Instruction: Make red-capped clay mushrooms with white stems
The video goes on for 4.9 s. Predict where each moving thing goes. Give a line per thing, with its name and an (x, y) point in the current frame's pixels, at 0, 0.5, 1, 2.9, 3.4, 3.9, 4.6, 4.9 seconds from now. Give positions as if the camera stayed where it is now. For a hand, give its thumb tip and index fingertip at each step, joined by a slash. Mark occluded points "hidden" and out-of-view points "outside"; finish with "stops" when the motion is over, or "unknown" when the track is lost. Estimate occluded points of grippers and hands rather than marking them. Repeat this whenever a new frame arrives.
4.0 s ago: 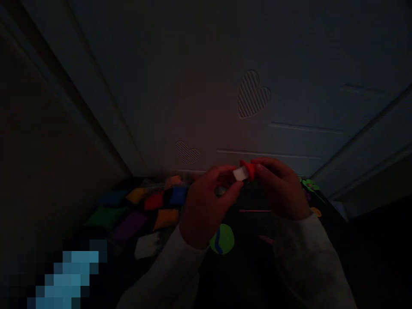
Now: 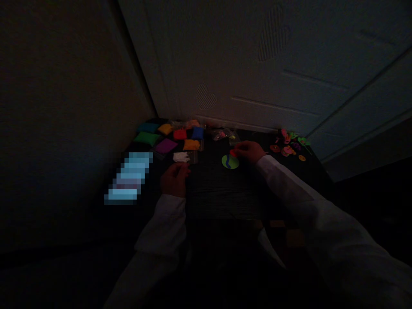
left hand: (186, 162)/(184, 159) (202, 162)/(198, 158) (232, 154)/(229, 151) (239, 174)/(236, 157) (218, 139)/(214, 132) (205, 127)/(204, 124) (209, 136)/(206, 121) (217, 136)/(214, 130)

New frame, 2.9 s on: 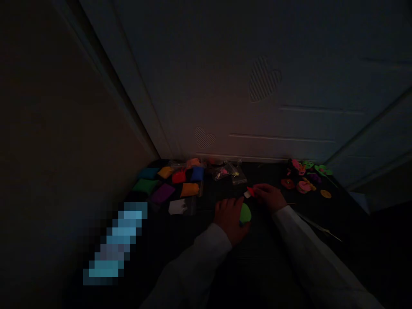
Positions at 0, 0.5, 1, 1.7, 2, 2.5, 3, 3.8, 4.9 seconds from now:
clear bag of dark brown clay: (211, 173) (211, 173) (211, 173) (211, 173) (218, 174) (240, 158) (247, 147) (247, 145) (250, 156)
green clay disc with blue stripe: (243, 214) (232, 210) stops
left hand: (248, 223)/(243, 198) (220, 179)/(216, 172) (207, 165)/(206, 161) (211, 174)/(208, 158) (220, 173)/(217, 166) (250, 169)/(248, 152) (242, 143)/(244, 147) (237, 142)/(230, 137) (243, 157)/(244, 166)

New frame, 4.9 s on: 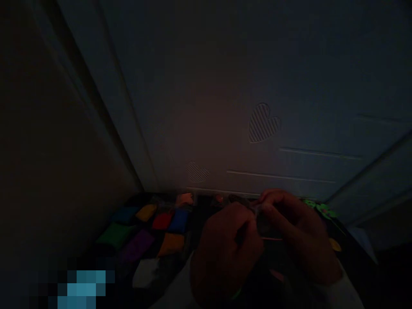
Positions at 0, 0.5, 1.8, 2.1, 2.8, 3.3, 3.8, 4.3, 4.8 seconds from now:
clear bag of dark brown clay: (256, 219) (251, 205) (239, 191) (235, 198) (226, 210) (222, 217) stops
small bit of dark brown clay: hidden hidden (327, 193) (325, 206) hidden hidden hidden (249, 200) hidden
left hand: (247, 220)/(250, 236) (234, 198)/(232, 178) (217, 186)/(212, 174) unknown
right hand: (261, 205)/(261, 211) (275, 213)/(271, 211) (328, 203)/(334, 187) (323, 214)/(337, 195) (338, 195)/(363, 197) (307, 189)/(308, 188) (277, 201)/(275, 201) (257, 212)/(248, 197) (274, 205)/(267, 184)

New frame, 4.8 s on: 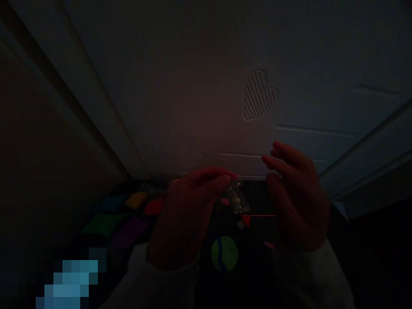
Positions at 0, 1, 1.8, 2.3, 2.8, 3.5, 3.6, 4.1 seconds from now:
left hand: (233, 176)/(231, 173) (225, 170)/(221, 181) (206, 161)/(213, 183) (222, 165)/(225, 161) (205, 162)/(210, 170) (203, 160)/(206, 167) (199, 158)/(204, 162) (219, 175)/(209, 174)
right hand: (270, 182)/(263, 160) (295, 169)/(290, 157) (291, 169)/(284, 160) (290, 170)/(282, 159) (290, 169)/(283, 159) (287, 171)/(280, 161) stops

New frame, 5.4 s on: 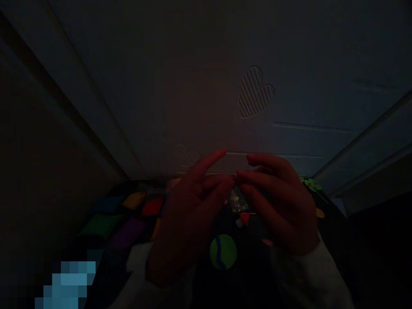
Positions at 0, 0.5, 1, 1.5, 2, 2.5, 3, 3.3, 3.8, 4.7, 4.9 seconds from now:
small bit of dark brown clay: (235, 179) (239, 183) (241, 188) (249, 190) (239, 188) (243, 188) (240, 185) (240, 184) (242, 179) (237, 183) hidden
left hand: (235, 180)/(228, 152) (236, 183)/(230, 157) (235, 183)/(238, 163) (219, 185)/(239, 162) (190, 179)/(230, 157) (193, 173)/(231, 154) (187, 164)/(226, 153) (188, 152)/(222, 154) (213, 161)/(226, 157) (239, 186)/(239, 187) (231, 179)/(231, 180)
right hand: (247, 190)/(238, 176) (241, 190)/(241, 184) (240, 194)/(244, 173) (241, 198)/(248, 162) (238, 200)/(247, 161) (239, 200)/(247, 162) (241, 193)/(248, 160) (241, 190)/(245, 162) (243, 190)/(245, 184) (241, 189)/(236, 185) (243, 196)/(240, 195)

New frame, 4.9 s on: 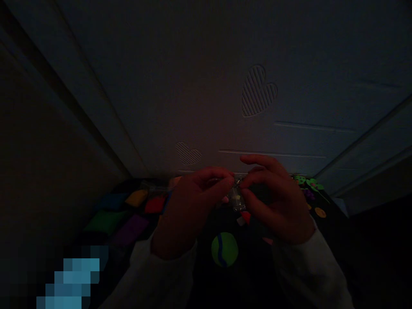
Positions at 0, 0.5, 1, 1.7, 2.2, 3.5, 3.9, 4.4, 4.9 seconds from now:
left hand: (233, 177)/(233, 178) (224, 211)/(222, 208) (208, 229)/(209, 225) (207, 228)/(208, 224) (207, 226)/(208, 220) (200, 223)/(201, 221) (183, 212)/(182, 211) (189, 215)/(187, 212) (190, 215)/(188, 212)
right hand: (246, 194)/(243, 192) (272, 276)/(272, 270) outside/(246, 290) outside/(244, 291) (265, 308)/(256, 267) outside/(245, 279) outside/(246, 277) (261, 307)/(253, 264) (258, 306)/(249, 268)

